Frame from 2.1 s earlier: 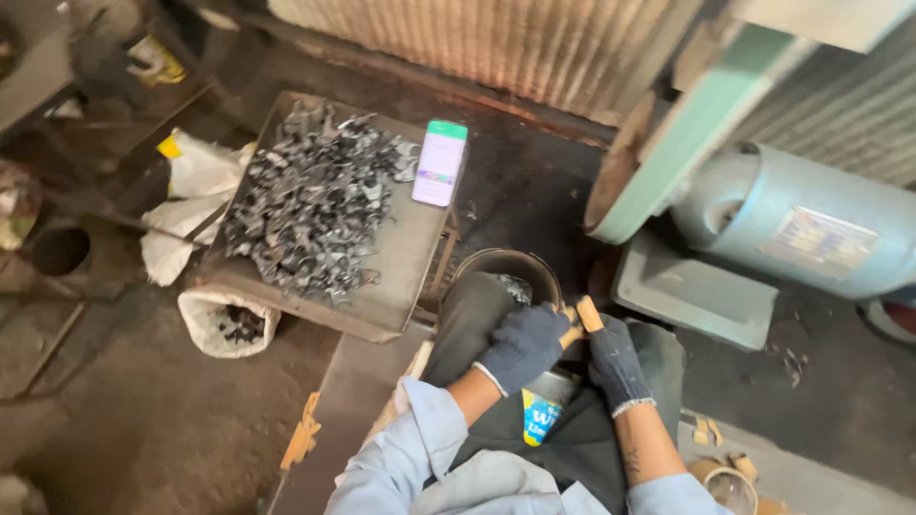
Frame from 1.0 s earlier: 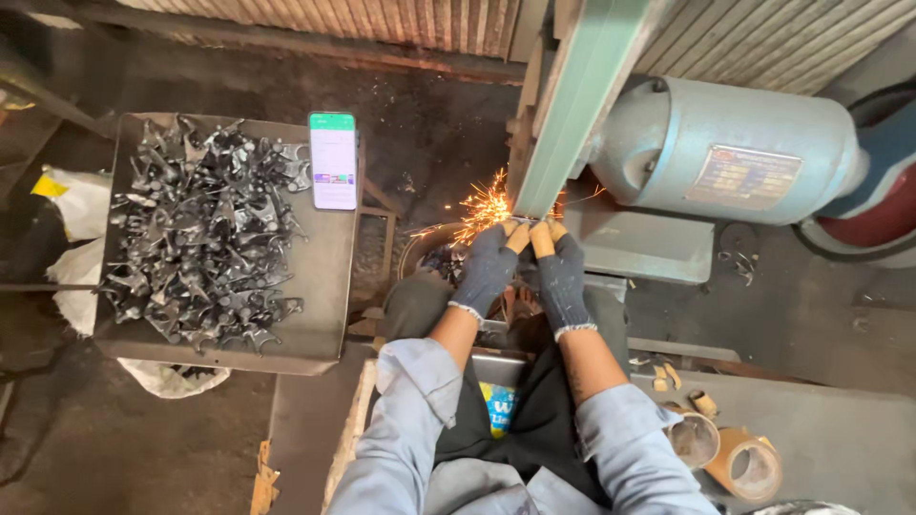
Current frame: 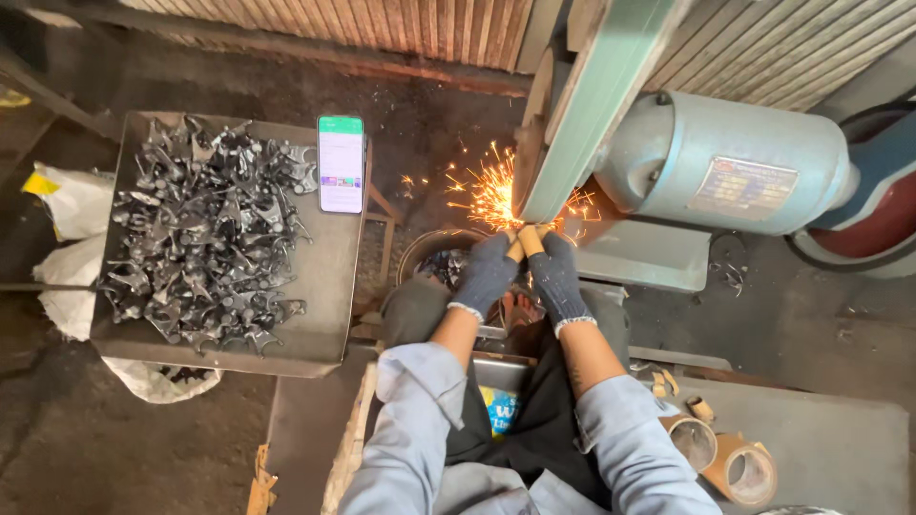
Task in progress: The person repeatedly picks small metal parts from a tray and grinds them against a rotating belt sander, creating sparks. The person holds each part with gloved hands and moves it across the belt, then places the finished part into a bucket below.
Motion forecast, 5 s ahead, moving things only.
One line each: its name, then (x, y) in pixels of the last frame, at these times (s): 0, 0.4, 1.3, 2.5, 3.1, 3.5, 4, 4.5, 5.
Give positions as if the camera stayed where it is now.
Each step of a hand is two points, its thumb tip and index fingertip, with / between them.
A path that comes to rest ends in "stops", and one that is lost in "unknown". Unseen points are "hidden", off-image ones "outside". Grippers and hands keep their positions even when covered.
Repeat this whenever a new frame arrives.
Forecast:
small forked metal part: (527, 226) (525, 232) (541, 233) (540, 268) (522, 249) (524, 275) (538, 248) (538, 261) (523, 232)
left hand: (520, 249)/(511, 246) (524, 257)/(513, 246) (530, 243)/(527, 237) (529, 293)/(543, 257) (531, 276)/(528, 266) (543, 308)/(538, 275) (540, 280)/(541, 270) (538, 288)/(548, 248) (518, 264)/(528, 250)
right hand: (526, 227)/(523, 242) (541, 231)/(522, 228) (554, 243)/(539, 239) (527, 294)/(540, 250) (520, 299)/(517, 259) (523, 300)/(520, 274) (536, 282)/(523, 254) (530, 274)/(524, 252) (521, 234)/(509, 238)

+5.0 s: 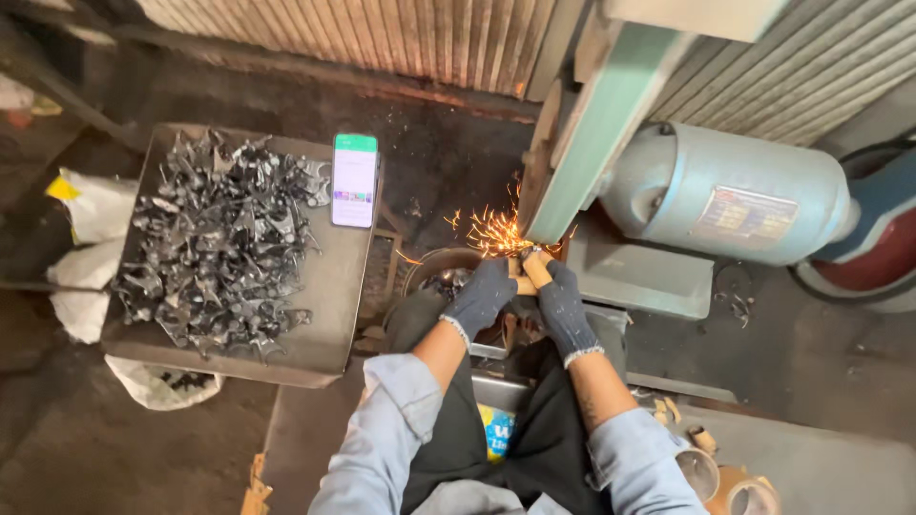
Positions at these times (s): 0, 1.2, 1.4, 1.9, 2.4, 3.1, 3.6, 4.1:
small forked metal part: (296, 319) (460, 288) (490, 283) (525, 283) (528, 253) (541, 251) (551, 285) (537, 252)
left hand: (523, 285)/(533, 271) (364, 299)/(362, 297) (478, 312)/(469, 276) (524, 299)/(511, 302) (513, 266)/(503, 278) (529, 270)/(532, 259) (534, 296)/(530, 279) (522, 276)/(519, 270)
right hand: (527, 254)/(515, 258) (468, 333)/(469, 310) (508, 303)/(505, 282) (538, 292)/(517, 287) (530, 252)/(511, 254) (548, 256)/(537, 257) (545, 288)/(560, 267) (535, 259)/(536, 270)

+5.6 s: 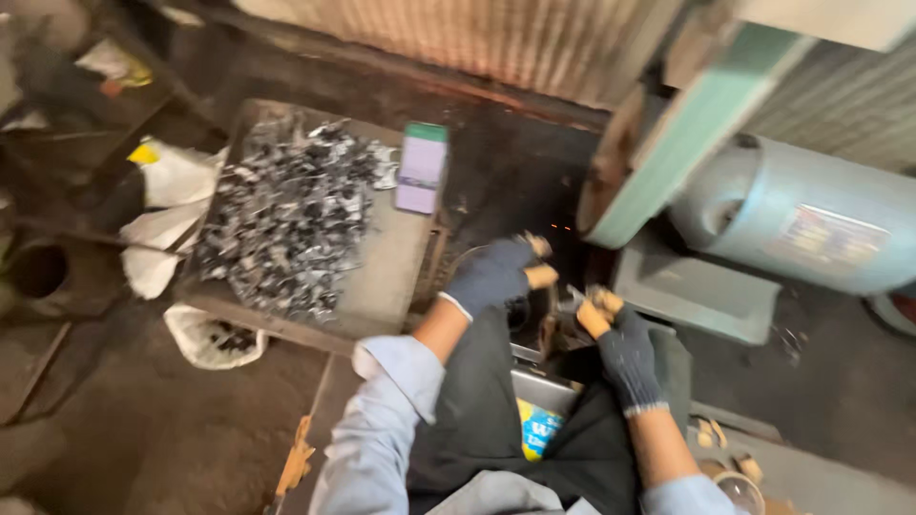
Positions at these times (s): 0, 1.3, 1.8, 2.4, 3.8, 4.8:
small forked metal part: (575, 299) (606, 277) (600, 280) (605, 284) (612, 266) hidden
left hand: (542, 261)/(538, 238) (600, 302)/(613, 287) (590, 313)/(601, 280) (601, 315)/(613, 298) (616, 290)/(603, 301) (368, 192)/(364, 185)
right hand: (583, 306)/(588, 296) (594, 306)/(588, 268) (585, 302)/(598, 264) (598, 312)/(590, 280) (600, 276)/(595, 273) (519, 339)/(529, 314)

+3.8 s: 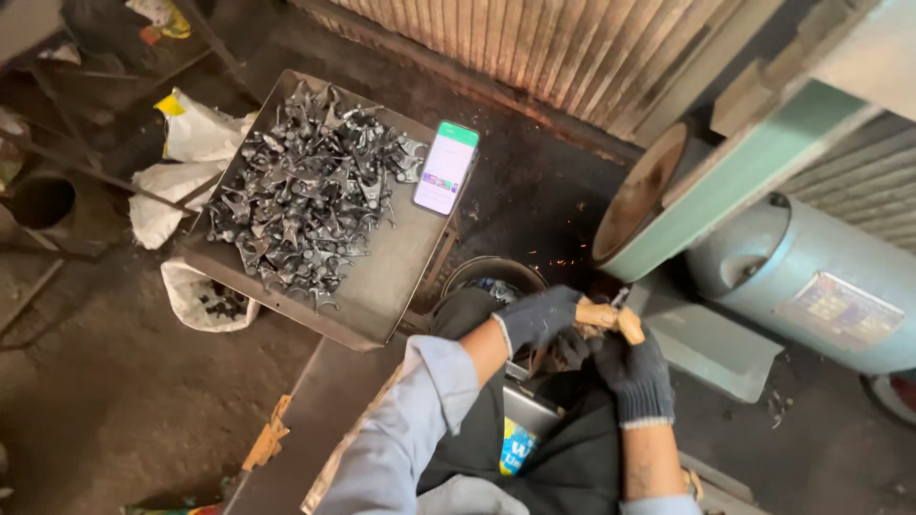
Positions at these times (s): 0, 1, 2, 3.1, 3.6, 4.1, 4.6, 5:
small forked metal part: hidden hidden (455, 232) (610, 286) (624, 295) (604, 296) (591, 286) (604, 293)
left hand: (619, 325)/(603, 333) (390, 183)/(387, 176) (456, 259)/(449, 245) (600, 278)/(603, 282) (608, 302)/(615, 306) (594, 316)/(597, 305) (576, 309)/(570, 297) (592, 298)/(590, 288)
right hand: (605, 308)/(600, 305) (514, 357)/(527, 333) (514, 355)/(524, 326) (618, 296)/(609, 292) (636, 303)/(637, 292) (606, 304)/(607, 294) (602, 287)/(589, 288) (607, 303)/(599, 290)

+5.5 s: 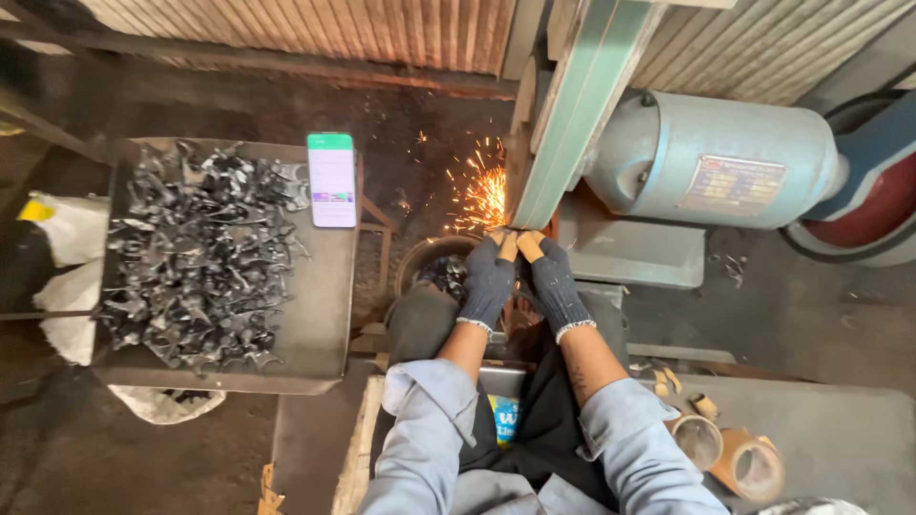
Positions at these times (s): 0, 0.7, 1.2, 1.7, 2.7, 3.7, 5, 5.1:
small forked metal part: (515, 230) (512, 272) (529, 251) (534, 278) (525, 247) (547, 240) hidden hidden
small forked metal part: hidden hidden hidden hidden hidden hidden (412, 248) (482, 271)
left hand: (512, 233)/(510, 229) (516, 311)/(506, 283) (517, 247)/(533, 253) (530, 290)/(531, 257) (526, 270)/(534, 255) (555, 259)/(555, 269) (396, 261)/(394, 239) (458, 281)/(455, 261)
right hand: (524, 235)/(512, 236) (516, 293)/(517, 284) (520, 262)/(515, 249) (524, 297)/(527, 272) (514, 267)/(515, 249) (546, 229)/(533, 229) (472, 305)/(471, 286) (501, 271)/(484, 277)

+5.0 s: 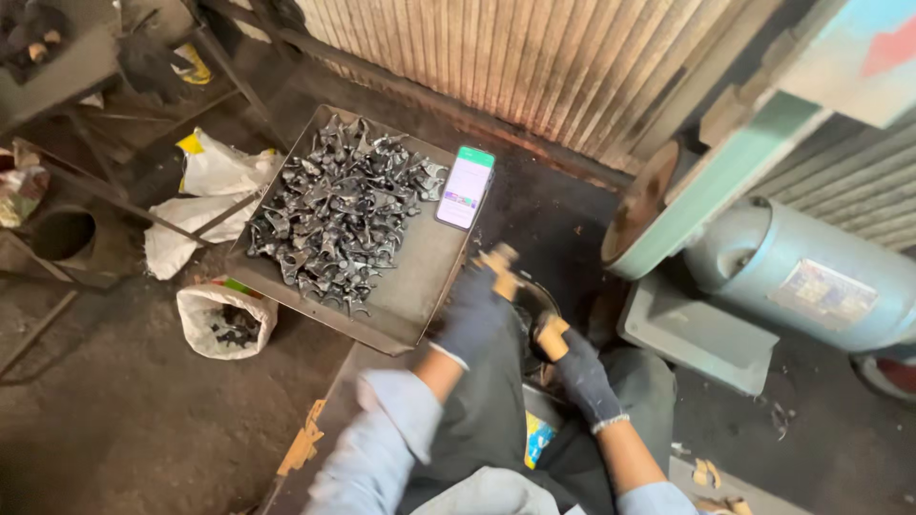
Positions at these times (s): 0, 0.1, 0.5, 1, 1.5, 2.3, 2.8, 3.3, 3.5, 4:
small forked metal part: (512, 266) (560, 310) (594, 308) (603, 294) (620, 296) (593, 288) (596, 291) (596, 288) (588, 286) (610, 309)
left hand: (496, 272)/(500, 254) (539, 309)/(541, 292) (593, 326)/(581, 322) (601, 290)/(604, 285) (608, 302)/(610, 301) (587, 306)/(581, 300) (590, 300)/(582, 290) (594, 298)/(601, 296) (589, 291)/(587, 289) (606, 323)/(602, 316)
right hand: (545, 334)/(545, 321) (577, 316)/(558, 317) (595, 320)/(582, 317) (610, 303)/(603, 303) (630, 300)/(621, 296) (598, 285)/(587, 290) (609, 294)/(594, 286) (603, 291)/(591, 292) (598, 290)/(585, 289) (612, 321)/(611, 309)

